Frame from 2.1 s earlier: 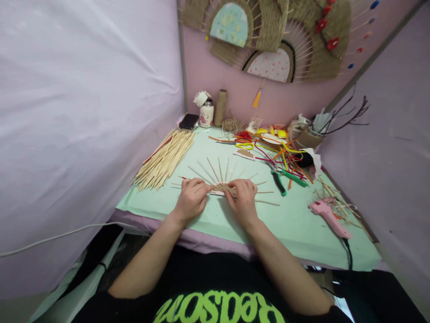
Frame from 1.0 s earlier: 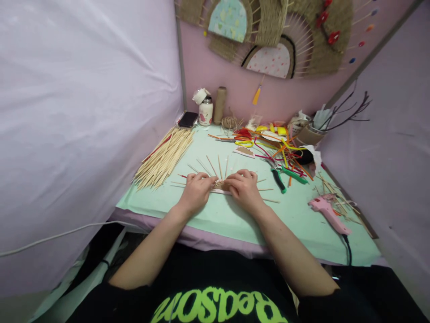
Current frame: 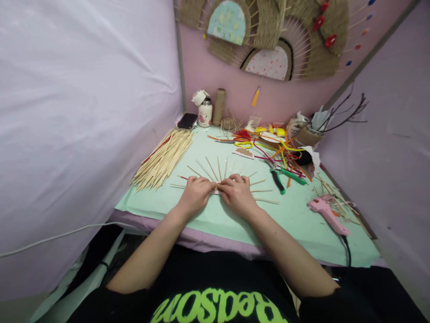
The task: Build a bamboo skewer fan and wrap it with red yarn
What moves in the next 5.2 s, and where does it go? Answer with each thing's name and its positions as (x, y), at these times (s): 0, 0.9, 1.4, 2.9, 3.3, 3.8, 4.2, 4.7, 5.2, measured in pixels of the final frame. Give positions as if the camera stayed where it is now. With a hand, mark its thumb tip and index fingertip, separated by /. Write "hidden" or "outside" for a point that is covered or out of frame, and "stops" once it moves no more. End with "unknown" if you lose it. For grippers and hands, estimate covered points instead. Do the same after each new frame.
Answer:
pink hot glue gun: (327, 214) (327, 214) (327, 214) (327, 214) (327, 214) (338, 208) (336, 206) (291, 186) (234, 186)
thin bamboo skewer: (211, 169) (211, 169) (211, 169) (220, 171) (221, 173) (223, 158) (218, 157) (212, 155) (212, 155)
left hand: (207, 188)/(217, 187) (207, 188)/(216, 187) (208, 190)/(220, 191) (219, 161)/(216, 160) (221, 166)/(221, 162) (219, 147)/(219, 153) (214, 143)/(214, 149) (205, 139)/(207, 145) (204, 140)/(206, 146)
right hand: (222, 189)/(217, 188) (229, 185)/(223, 185) (226, 188)/(220, 187) (309, 192)/(305, 188) (342, 216)/(339, 215) (324, 214)/(329, 207) (327, 211)/(330, 210) (290, 195)/(278, 198) (243, 188)/(242, 200)

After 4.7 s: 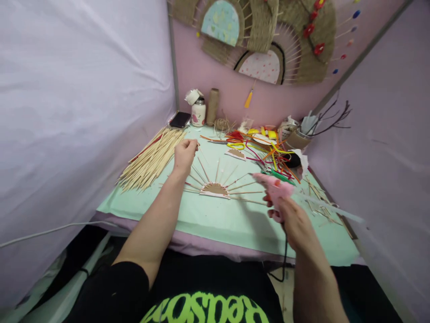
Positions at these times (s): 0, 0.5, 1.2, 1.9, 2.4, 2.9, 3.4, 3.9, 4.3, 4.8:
pink hot glue gun: (275, 190) (223, 189) (225, 188) (226, 189) (237, 189) (319, 209) (316, 218) stops
thin bamboo skewer: (202, 156) (203, 156) (203, 157) (203, 157) (203, 157) (210, 163) (211, 174) stops
left hand: (196, 140)/(198, 146) (195, 140)/(197, 147) (195, 141)/(198, 147) (196, 141)/(198, 148) (196, 141)/(198, 148) (211, 149)/(210, 153) (212, 164)/(213, 165) (211, 165)/(212, 169) (211, 166)/(212, 169) (210, 166)/(212, 162)
right hand: (277, 197)/(267, 200) (233, 190)/(232, 202) (233, 188)/(230, 200) (233, 191)/(231, 202) (243, 193)/(238, 203) (317, 211)/(316, 207) (270, 192)/(277, 175) (228, 192)/(228, 181) (220, 193)/(214, 187) (218, 193)/(213, 188)

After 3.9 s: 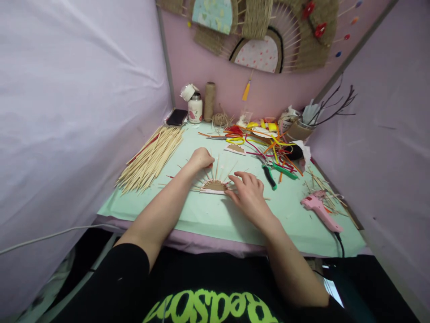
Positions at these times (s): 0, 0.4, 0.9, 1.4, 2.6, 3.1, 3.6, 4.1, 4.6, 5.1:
thin bamboo skewer: (212, 171) (211, 172) (211, 172) (211, 174) (210, 172) (207, 162) stops
left hand: (210, 162)/(211, 166) (210, 163)/(211, 166) (209, 164)/(212, 159) (209, 163)/(212, 162) (209, 163)/(210, 158) (207, 174)/(211, 173) (209, 179)/(211, 179) (208, 178)/(212, 175) (209, 180)/(210, 181) (209, 180)/(208, 183)
right hand: (229, 189)/(228, 178) (220, 190)/(214, 185) (219, 191)/(213, 185) stops

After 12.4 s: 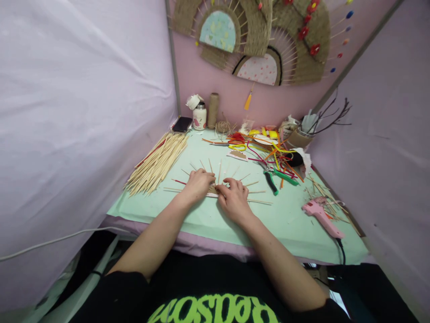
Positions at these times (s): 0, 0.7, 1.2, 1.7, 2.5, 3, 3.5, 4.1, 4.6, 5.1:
left hand: (212, 184)/(213, 187) (212, 184)/(214, 186) (212, 184)/(214, 186) (212, 183)/(214, 186) (212, 184)/(214, 186) (212, 183)/(214, 187) (211, 181)/(217, 180) (226, 183)/(225, 173) (218, 171)/(218, 173) (223, 175)/(223, 174)
right hand: (220, 193)/(215, 188) (221, 193)/(215, 188) (221, 193)/(215, 188) (221, 193)/(215, 188) (221, 194)/(215, 188) (220, 193)/(215, 188) (223, 192)/(220, 185) (227, 189)/(224, 177) (230, 190)/(223, 177) (233, 189)/(226, 175)

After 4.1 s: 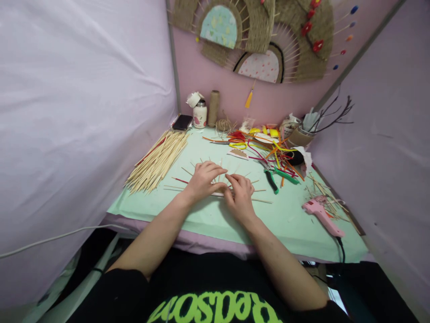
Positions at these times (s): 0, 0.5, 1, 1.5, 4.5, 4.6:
pink hot glue gun: (321, 214) (321, 214) (321, 214) (321, 214) hidden (283, 188)
left hand: (227, 181)/(226, 172) (219, 170)/(218, 172) (223, 174)/(224, 172) (222, 173)/(224, 173) (196, 177)/(198, 181) (196, 177)/(198, 181)

